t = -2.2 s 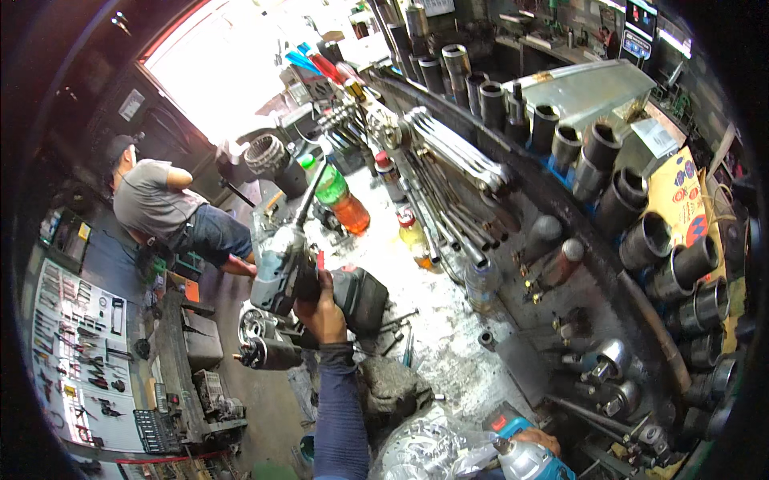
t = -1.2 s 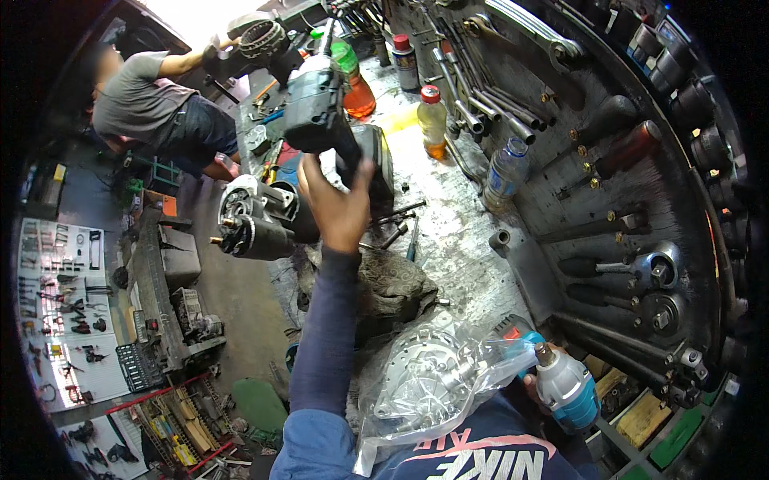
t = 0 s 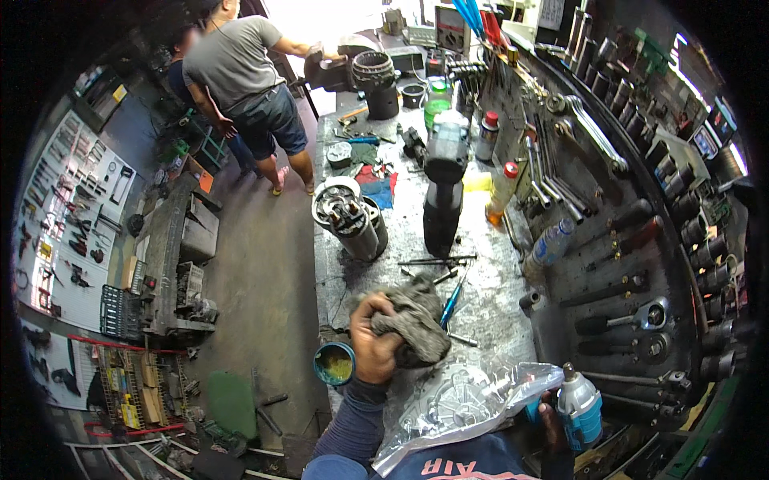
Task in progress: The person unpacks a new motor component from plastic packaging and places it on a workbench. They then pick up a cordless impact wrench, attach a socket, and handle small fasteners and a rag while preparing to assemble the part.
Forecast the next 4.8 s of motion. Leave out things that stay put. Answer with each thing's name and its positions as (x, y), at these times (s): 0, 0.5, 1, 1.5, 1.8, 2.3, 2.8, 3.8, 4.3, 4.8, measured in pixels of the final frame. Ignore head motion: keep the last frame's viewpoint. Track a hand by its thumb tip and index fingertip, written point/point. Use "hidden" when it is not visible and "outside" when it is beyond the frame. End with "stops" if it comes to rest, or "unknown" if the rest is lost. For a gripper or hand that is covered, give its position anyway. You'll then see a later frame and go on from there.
blue and silver impact wrench: (577, 408) (576, 408) (577, 412) (570, 399) (570, 398) (584, 405) (589, 407) (576, 432) (577, 418) (571, 424)
dirty grey rag: (411, 322) (434, 312) (419, 305) (418, 319) stops
left hand: (402, 331)/(390, 318) (433, 311)/(423, 297) (452, 335)/(447, 310) (399, 358)/(389, 335) (379, 366)/(374, 343) (271, 300)/(276, 291) (312, 161)/(317, 152) (403, 107)/(404, 111) (448, 44)/(451, 47) (553, 61)/(570, 61)
right hand: (544, 405)/(555, 391) (549, 390)/(561, 376) (545, 394)/(557, 379) (528, 390)/(538, 372) (529, 386)/(544, 369) (561, 391)/(558, 384) (566, 400)/(571, 397) (556, 423)/(567, 432) (551, 397)/(550, 406) (543, 408)/(546, 421)

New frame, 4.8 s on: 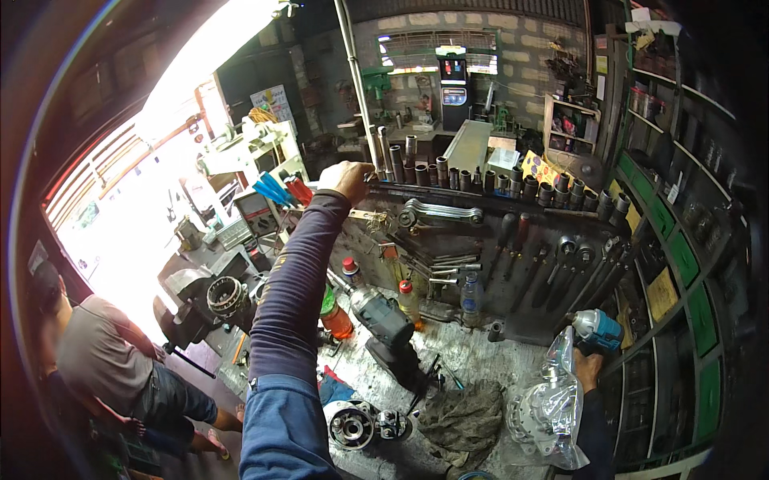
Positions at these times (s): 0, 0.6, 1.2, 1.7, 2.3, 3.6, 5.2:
small steel socket: hidden hidden (366, 175) (342, 269) outside (564, 445) (529, 297)
left hand: (363, 183)/(372, 171) (368, 177)/(375, 173) (367, 187)/(359, 185) (355, 285)/(350, 300) outside (558, 448)/(561, 442) (522, 291)/(526, 295)
right hand: (571, 352)/(582, 351) (575, 351)/(590, 338) (574, 349)/(587, 340) (568, 342)/(577, 348) (581, 383)/(582, 378) (572, 418)/(571, 419) (593, 370)/(588, 364)

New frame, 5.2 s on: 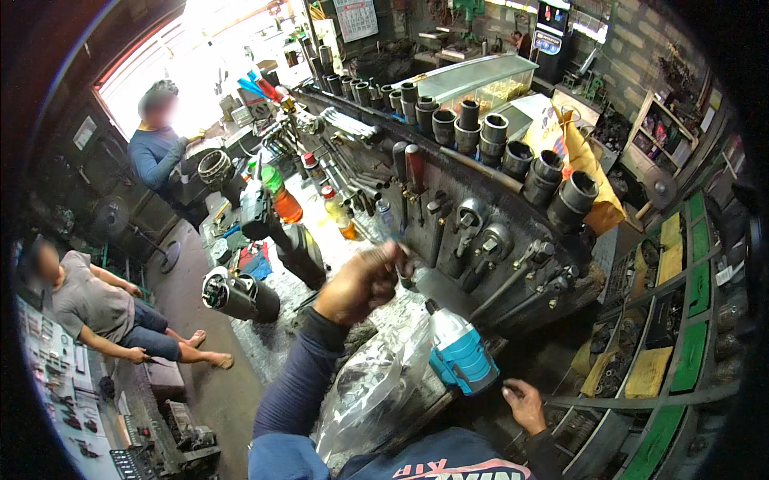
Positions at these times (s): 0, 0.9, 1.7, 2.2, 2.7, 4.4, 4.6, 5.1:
small steel socket: (399, 254) (424, 294) (420, 294) (419, 297) (420, 291) (419, 296) (419, 298) (399, 256)
left hand: (386, 241)/(402, 250) (429, 283)/(429, 299) (421, 301)/(431, 294) (415, 304)/(428, 284) (416, 299)/(428, 284) (418, 286)/(418, 295) (418, 292)/(422, 290) (393, 247)/(405, 259)
right hand: (503, 394)/(505, 383) (436, 355)/(439, 325) (441, 350)/(437, 320) (445, 350)/(436, 319) (444, 355)/(437, 329) (444, 340)/(426, 325) (443, 344)/(427, 327) (443, 345)/(435, 326)

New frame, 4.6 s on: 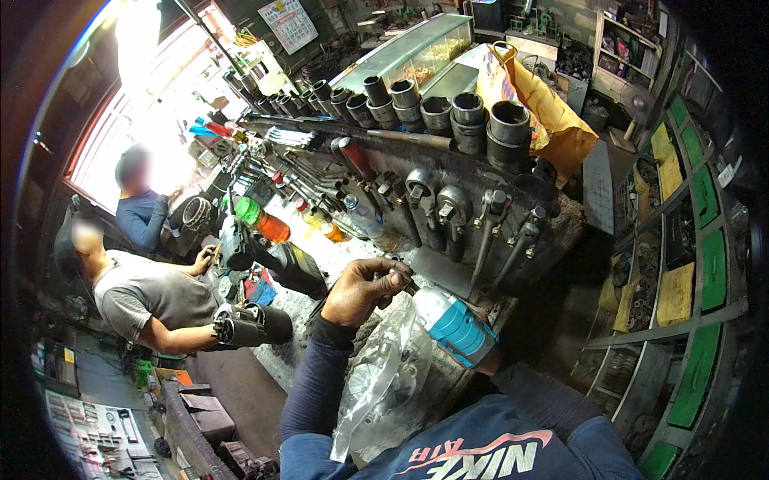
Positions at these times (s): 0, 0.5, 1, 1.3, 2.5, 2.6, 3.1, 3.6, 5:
blue and silver impact wrench: (455, 328) (459, 321) (467, 319) (467, 319) (471, 322) (472, 317) (471, 322) (477, 324) (488, 310)
small steel socket: (405, 282) (374, 247) (255, 116) (251, 116) hidden hidden hidden hidden hidden
left hand: (401, 276)/(407, 273) (364, 239)/(381, 248) (236, 117)/(247, 112) (235, 125)/(246, 119) (283, 89)/(271, 91) (285, 89)/(272, 90) (229, 124)/(230, 124) (283, 261)/(281, 257) (300, 388)/(280, 366)
right hand: (446, 320)/(426, 307) (448, 321)/(436, 303) (455, 312)/(447, 296) (454, 312)/(447, 296) (465, 327)/(461, 309) (465, 326)/(462, 309) (466, 337)/(463, 319) (468, 336)/(467, 318) (473, 332)/(476, 310)

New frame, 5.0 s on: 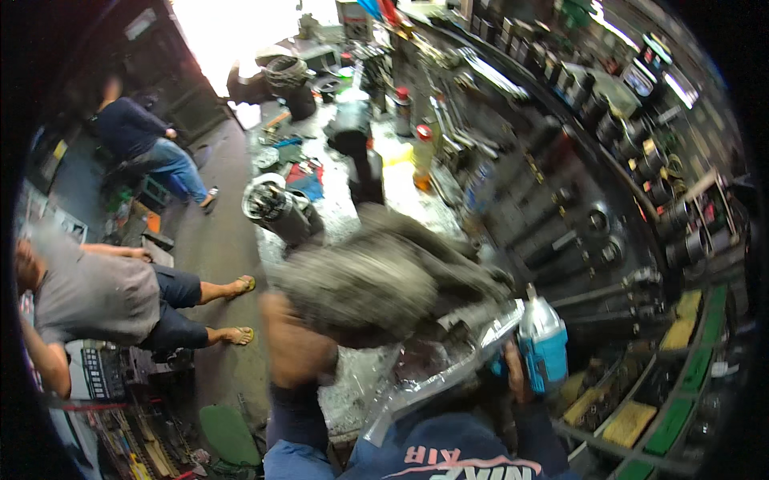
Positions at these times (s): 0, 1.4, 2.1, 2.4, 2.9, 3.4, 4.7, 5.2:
dirty grey rag: (379, 282) (429, 259) stops
left hand: (355, 333)/(335, 291) (425, 304)/(416, 288) (436, 294)/(432, 282) (407, 299)/(409, 291) (346, 374)/(348, 364) (251, 362)/(258, 353) (213, 222)/(218, 222) (224, 210)/(230, 210)
right hand: (502, 353)/(512, 334) (503, 353)/(505, 346) (507, 341)/(506, 342) (498, 341)/(507, 330) (504, 394)/(512, 388) (372, 427)/(386, 417) (576, 101)/(599, 94) (585, 107)/(597, 106)

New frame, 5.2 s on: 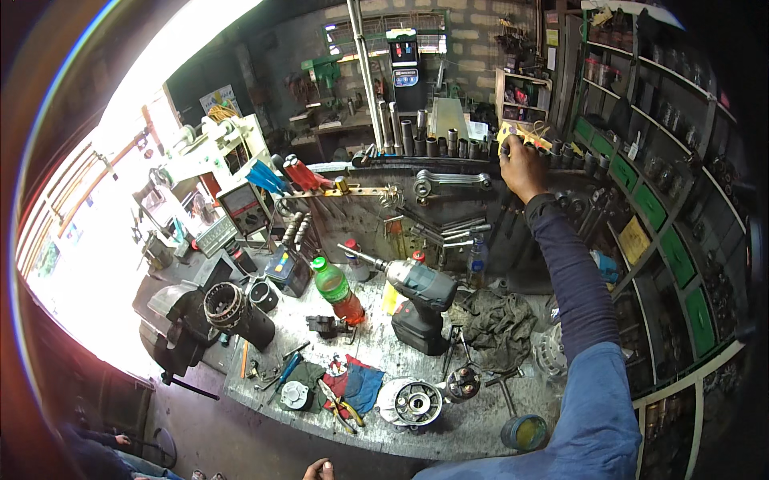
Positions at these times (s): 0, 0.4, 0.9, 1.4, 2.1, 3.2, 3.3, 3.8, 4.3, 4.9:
blue and silver impact wrench: (607, 268) (607, 268) (607, 268) (607, 268) (590, 266) (578, 268) stops
short chrome socket: hidden (507, 139) (511, 168) (570, 366) (553, 265) (549, 257) (549, 257) (548, 260) (508, 191) hidden
left hand: (329, 464)/(327, 460) (327, 463)/(325, 460) (305, 444)/(308, 439) (524, 403)/(518, 380) (549, 250)/(551, 267) (553, 255)/(550, 253) (553, 255)/(549, 253) (548, 266)/(549, 254) (515, 191)/(505, 188) (487, 149)/(481, 141)
right hand: (502, 152)/(506, 145) (504, 150)/(507, 141) (518, 175)/(518, 164) (584, 371)/(573, 343) (588, 275)/(595, 243) (577, 284)/(585, 249) stops

